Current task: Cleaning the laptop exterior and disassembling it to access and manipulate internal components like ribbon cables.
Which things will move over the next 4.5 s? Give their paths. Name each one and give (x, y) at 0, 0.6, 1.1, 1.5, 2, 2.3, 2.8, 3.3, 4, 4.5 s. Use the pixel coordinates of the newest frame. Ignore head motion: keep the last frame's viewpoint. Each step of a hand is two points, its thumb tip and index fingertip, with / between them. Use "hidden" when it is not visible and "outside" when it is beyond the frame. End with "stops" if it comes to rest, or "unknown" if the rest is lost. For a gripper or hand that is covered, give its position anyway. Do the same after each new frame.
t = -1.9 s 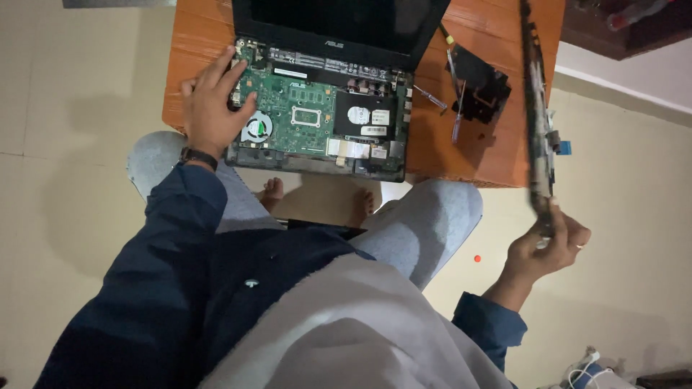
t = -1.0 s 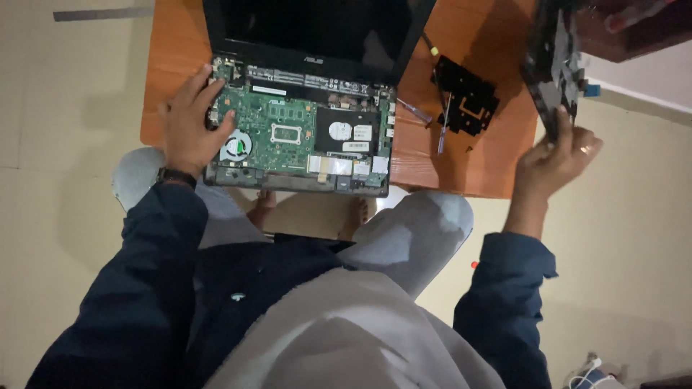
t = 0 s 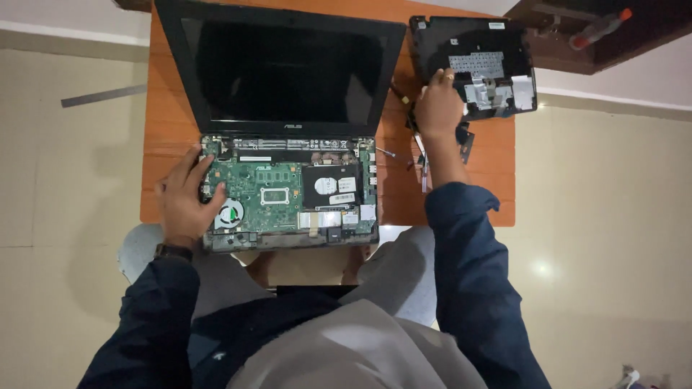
black laptop keyboard cover panel: (472, 67) (462, 48) (460, 47) (447, 54) (448, 55) (454, 77) stops
crumpled white tissue: hidden (400, 64) hidden hidden hidden (501, 157) hidden hidden (466, 207) (420, 190)
right hand: (427, 87)/(442, 72) (410, 68)/(410, 59) (441, 80)/(448, 62) (421, 87)/(430, 71) (418, 92)/(433, 74) (500, 134)/(511, 131) (440, 206)/(426, 207) (374, 221)/(381, 216) (472, 207)/(480, 203) (427, 193)/(433, 181)

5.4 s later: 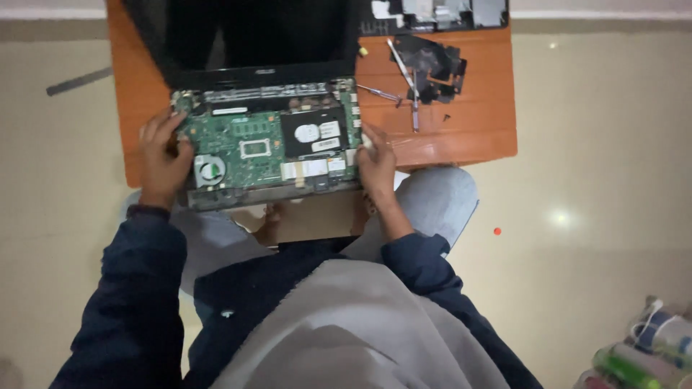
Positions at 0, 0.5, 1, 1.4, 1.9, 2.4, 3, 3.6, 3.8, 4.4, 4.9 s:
opened ASUS laptop: (268, 128) (275, 128) (276, 129) (270, 135) (277, 134) (275, 134) (281, 135) stops
crumpled white tissue: (367, 142) (379, 148) (382, 157) (361, 206) (362, 201) (364, 208) (452, 121) (456, 79) stops
left hand: (186, 141)/(185, 114) (189, 136)/(200, 122) (189, 135)/(192, 117) (176, 125)/(175, 119) (182, 127)/(180, 119) (173, 122)/(178, 118) (162, 117)/(153, 103) (168, 120)/(151, 110) stops
right hand: (360, 147)/(362, 122) (368, 149)/(368, 130) (372, 154)/(369, 144) (357, 186)/(350, 170) (362, 180)/(361, 164) (356, 185)/(355, 181) (457, 118)/(463, 112) (382, 32)/(375, 18) (355, 7)/outside (335, 4)/outside (363, 5)/outside

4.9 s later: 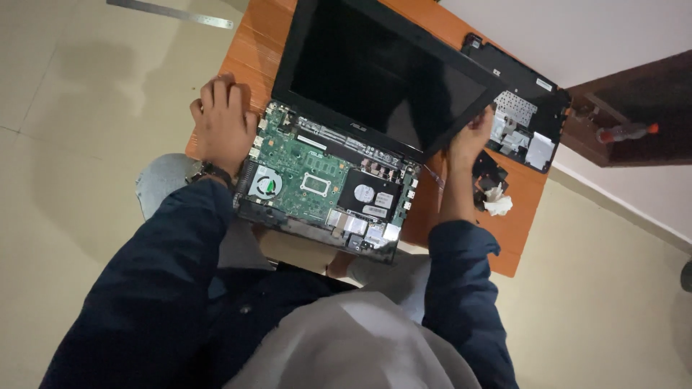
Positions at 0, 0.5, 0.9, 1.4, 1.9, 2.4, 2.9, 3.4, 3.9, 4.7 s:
black precision screwdriver with blue cap: hidden (489, 176) (448, 215) (428, 240) (396, 249) (405, 269) (390, 278) (428, 252) (419, 246) (413, 239)
left hand: (248, 111)/(239, 97) (249, 113)/(240, 95) (248, 112)/(237, 93) (261, 141)/(249, 123) (374, 260)/(385, 245) (380, 277)/(395, 276) (372, 296)/(377, 289) (383, 240)/(393, 224) (383, 238)/(390, 220) (382, 237)/(389, 216)
right hand: (459, 105)/(482, 94) (493, 184)/(503, 170) (441, 220)/(475, 204) (430, 242)/(452, 234) (405, 251)/(425, 241) (411, 268)/(430, 252) (391, 279)/(405, 257) (434, 255)/(450, 248) (429, 251)/(444, 247) (424, 248)/(427, 240)

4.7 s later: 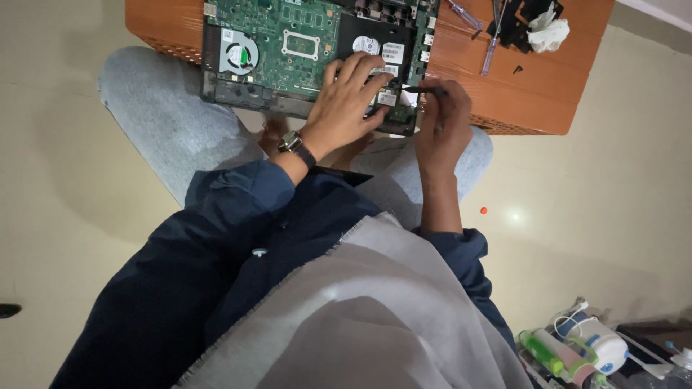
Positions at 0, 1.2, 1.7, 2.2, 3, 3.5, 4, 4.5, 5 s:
black precision screwdriver with blue cap: (419, 90) (421, 108) (421, 107) (421, 103) (414, 103) (414, 100) (424, 101) (425, 100) (416, 104)
left hand: (385, 106)/(389, 75) (387, 108)/(391, 74) (387, 112)/(393, 75) (414, 106)/(431, 84) (426, 110)/(418, 104) (416, 107)/(425, 100) (423, 111)/(424, 102) (417, 110)/(421, 100) (412, 106)/(421, 102)
right hand: (436, 98)/(438, 84) (454, 110)/(446, 100) (452, 109)/(441, 99) (451, 108)/(421, 96) (433, 97)/(430, 93) (440, 98)/(427, 92) (437, 97)/(444, 88) (437, 96)/(443, 89) (446, 105)/(427, 101)

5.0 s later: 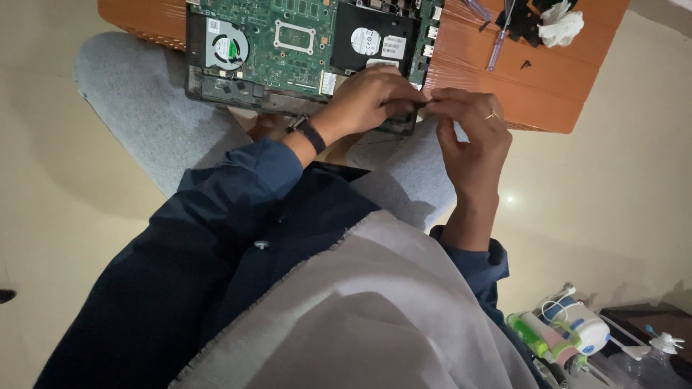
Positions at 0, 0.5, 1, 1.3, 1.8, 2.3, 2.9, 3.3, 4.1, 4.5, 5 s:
black precision screwdriver with blue cap: (417, 106) (423, 104) (424, 104) (420, 105) (422, 107) (428, 112) (419, 109) (411, 109) (418, 110) (435, 115) (487, 125)
left hand: (414, 105)/(423, 101) (421, 106)/(429, 100) (420, 110)/(424, 98) (414, 106)/(423, 101) (417, 111)/(416, 104) (414, 113)/(417, 107) (412, 106)/(412, 107) (413, 112)/(417, 107) (409, 112)/(411, 107) (411, 109)/(408, 106) (411, 108)/(414, 106)
right hand: (450, 111)/(429, 108) (446, 102)/(439, 93) (440, 100)/(442, 94) (447, 106)/(430, 102) (434, 110)/(436, 100) (443, 119)/(442, 104) (440, 119)/(438, 109) (449, 119)/(434, 109) (446, 119)/(433, 113) (458, 125)/(448, 123) (518, 135)/(518, 131)

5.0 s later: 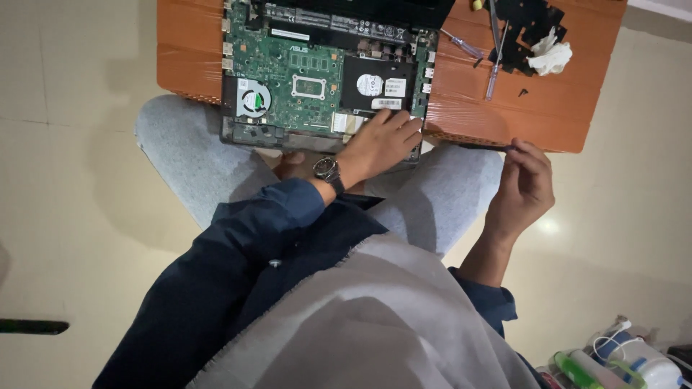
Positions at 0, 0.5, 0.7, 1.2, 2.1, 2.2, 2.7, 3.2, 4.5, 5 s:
black precision screwdriver with blue cap: (482, 147) (471, 151) (459, 151) (437, 166) (418, 181) (419, 182) (417, 185) (419, 176) (409, 161) (407, 167)
left hand: (413, 138)/(415, 135) (416, 132)/(415, 134) (414, 131)/(415, 136) (414, 138)/(415, 144) (499, 111)/(498, 103) (511, 105)/(509, 99) (510, 89)/(506, 89) (349, 131)/(360, 119) (400, 174)/(409, 166) (396, 178)/(404, 173)
right hand: (513, 154)/(511, 151) (505, 158)/(509, 157) (489, 157)/(493, 154) (454, 163)/(458, 158) (431, 168)/(435, 158) (431, 167)/(434, 158) (431, 169)/(433, 158) (434, 164)/(438, 155) (445, 163)/(451, 156) (440, 160)/(443, 154)

